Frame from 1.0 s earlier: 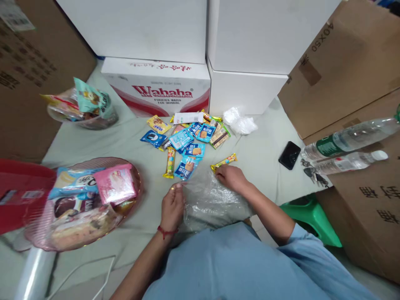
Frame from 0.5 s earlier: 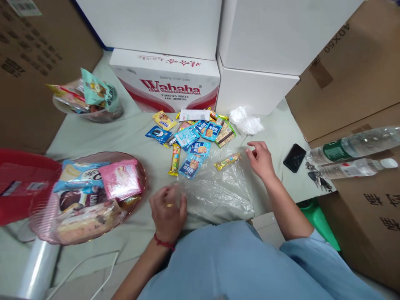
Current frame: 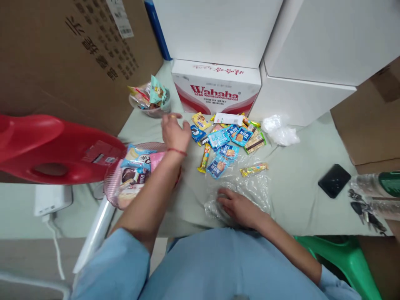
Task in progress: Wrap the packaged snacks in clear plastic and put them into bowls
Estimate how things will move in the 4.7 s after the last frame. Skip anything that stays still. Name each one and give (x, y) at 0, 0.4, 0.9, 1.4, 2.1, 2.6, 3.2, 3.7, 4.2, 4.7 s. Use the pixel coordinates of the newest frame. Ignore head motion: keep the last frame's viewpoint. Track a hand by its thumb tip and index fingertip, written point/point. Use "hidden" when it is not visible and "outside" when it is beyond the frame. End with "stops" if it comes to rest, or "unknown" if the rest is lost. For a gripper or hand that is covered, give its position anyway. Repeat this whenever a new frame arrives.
small bowl of snacks: (152, 100) (154, 100) (177, 128) (175, 125) stops
green-edged cracker pack: (255, 142) (255, 142) (255, 142) (255, 142) (265, 138) (251, 136) (277, 149) (257, 174) (265, 189) (227, 192)
left hand: (185, 122)/(182, 117) (168, 117)/(154, 106) (216, 146)/(207, 130) (215, 197)/(219, 184) (212, 205)/(219, 190) (212, 205)/(218, 190) (210, 199)/(216, 188) (212, 202)/(217, 186) (209, 201)/(209, 182) (207, 202)/(211, 186)
right hand: (225, 207)/(217, 204) (226, 205)/(217, 202) (223, 208)/(218, 206) (256, 175)/(248, 169) (265, 135)/(267, 142) (246, 133)/(251, 134) (279, 153)/(281, 148) (266, 179)/(258, 166) (271, 189)/(264, 176) (229, 197)/(225, 182)

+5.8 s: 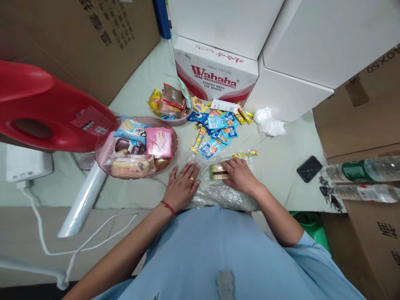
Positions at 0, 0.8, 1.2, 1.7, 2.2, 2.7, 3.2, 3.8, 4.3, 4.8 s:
clear plastic sheet: (223, 185) (219, 176) (222, 174) (219, 179) (220, 182) (220, 182) (220, 182) (217, 182) (217, 173) (217, 171)
left hand: (198, 180)/(202, 167) (189, 186)/(193, 185) (191, 193)/(195, 195) (189, 189)/(195, 188) (191, 195)/(197, 186) (191, 197)/(197, 182) (192, 197)/(198, 182) (186, 200)/(194, 198) (192, 168)/(189, 173) (187, 182)/(187, 169)
right hand: (224, 178)/(219, 166) (248, 191)/(243, 191) (248, 160)/(247, 170) (235, 175)/(231, 166) (253, 185)/(248, 183) (225, 179)/(221, 168) (224, 178)/(220, 167) (242, 205)/(236, 198) (243, 162)/(239, 162) (216, 177)/(212, 175)

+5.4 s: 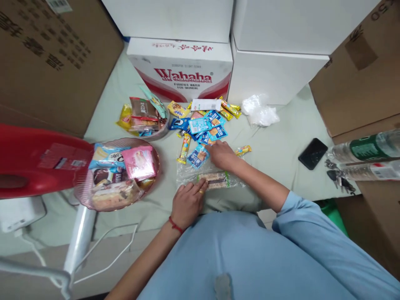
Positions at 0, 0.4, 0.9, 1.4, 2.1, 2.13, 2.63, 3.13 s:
clear plastic sheet: (211, 176) (205, 181) (208, 186) (219, 179) (212, 179) (212, 179) (205, 175) (198, 175)
green-edged cracker pack: (214, 180) (210, 181) (210, 184) (210, 181) (210, 179) (210, 179) (205, 175) (198, 175)
left hand: (199, 194)/(208, 183) (200, 193)/(208, 184) (183, 185)/(172, 177) (210, 192)/(213, 185) (208, 197)/(220, 183) (208, 197)/(220, 183) (194, 197)/(193, 184) (189, 185)/(185, 173)
right hand: (213, 155)/(206, 149) (210, 180)/(206, 181) (212, 195)/(201, 193) (213, 205)/(208, 197) (225, 178)/(228, 182) (221, 179)/(224, 182) (203, 192)/(199, 178) (203, 181)/(200, 178)

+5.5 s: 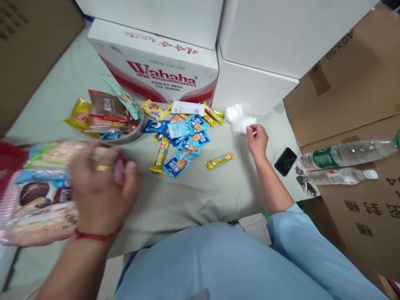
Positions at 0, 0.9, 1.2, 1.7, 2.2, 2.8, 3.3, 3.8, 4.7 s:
clear plastic sheet: (245, 124) (210, 168) (201, 184) (198, 184) (208, 185) (209, 181) (206, 181) (214, 178) (195, 197)
left hand: (149, 171)/(143, 154) (205, 172)/(199, 173) (186, 182)/(179, 186) (184, 187)/(177, 184) (200, 182)/(202, 174) (180, 191)/(169, 187) (172, 195)/(166, 188) (185, 194)/(188, 193) (163, 186)/(163, 195)
right hand: (246, 128)/(247, 128) (219, 170)/(218, 170) (224, 172)/(224, 173) (214, 181)/(212, 182) (217, 181)/(217, 182) (241, 169)/(241, 171) (238, 167)/(241, 169) (238, 166)/(242, 167) (196, 210)/(185, 202)

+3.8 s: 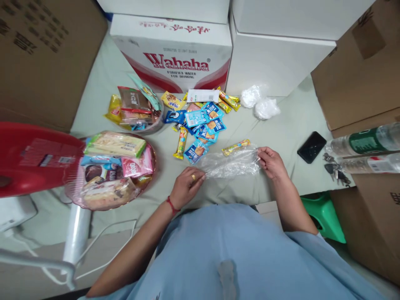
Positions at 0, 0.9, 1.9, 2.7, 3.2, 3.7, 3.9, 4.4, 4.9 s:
clear plastic sheet: (230, 164) (213, 181) (226, 173) (223, 177) (230, 177) (225, 177) stops
yellow snack bar: (236, 148) (236, 148) (236, 148) (236, 148) (236, 148) (236, 146) (247, 126) stops
light blue snack packet: (197, 118) (197, 118) (197, 118) (197, 118) (197, 118) (197, 118) (197, 118) (194, 118) (208, 122)
left hand: (204, 178)/(207, 177) (184, 170)/(185, 179) (209, 186)/(217, 179) (198, 163)/(197, 164) (202, 181)/(206, 169) (199, 181)/(202, 167) stops
right hand: (255, 151)/(259, 153) (215, 193)/(204, 184) (239, 167)/(243, 153) (252, 167)/(249, 160) (256, 159)/(252, 153) (251, 143)/(242, 139) (259, 132)/(254, 125) (206, 125)/(199, 117) (203, 110)/(205, 110)

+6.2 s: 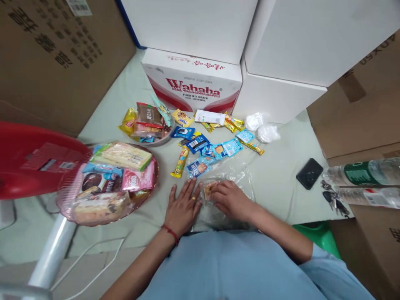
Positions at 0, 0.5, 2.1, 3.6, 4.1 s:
pink-orange snack packet: (211, 191) (218, 192) (221, 190) hidden hidden
yellow snack packet: (182, 118) (182, 118) (182, 118) (216, 189) (219, 188)
dark blue cookie packet: (182, 133) (182, 133) (188, 128) (191, 131) (191, 131)
right hand: (213, 202)/(208, 196) (222, 196)/(216, 187) (190, 130)/(196, 133) (216, 202)/(213, 182) (224, 194)/(215, 182)

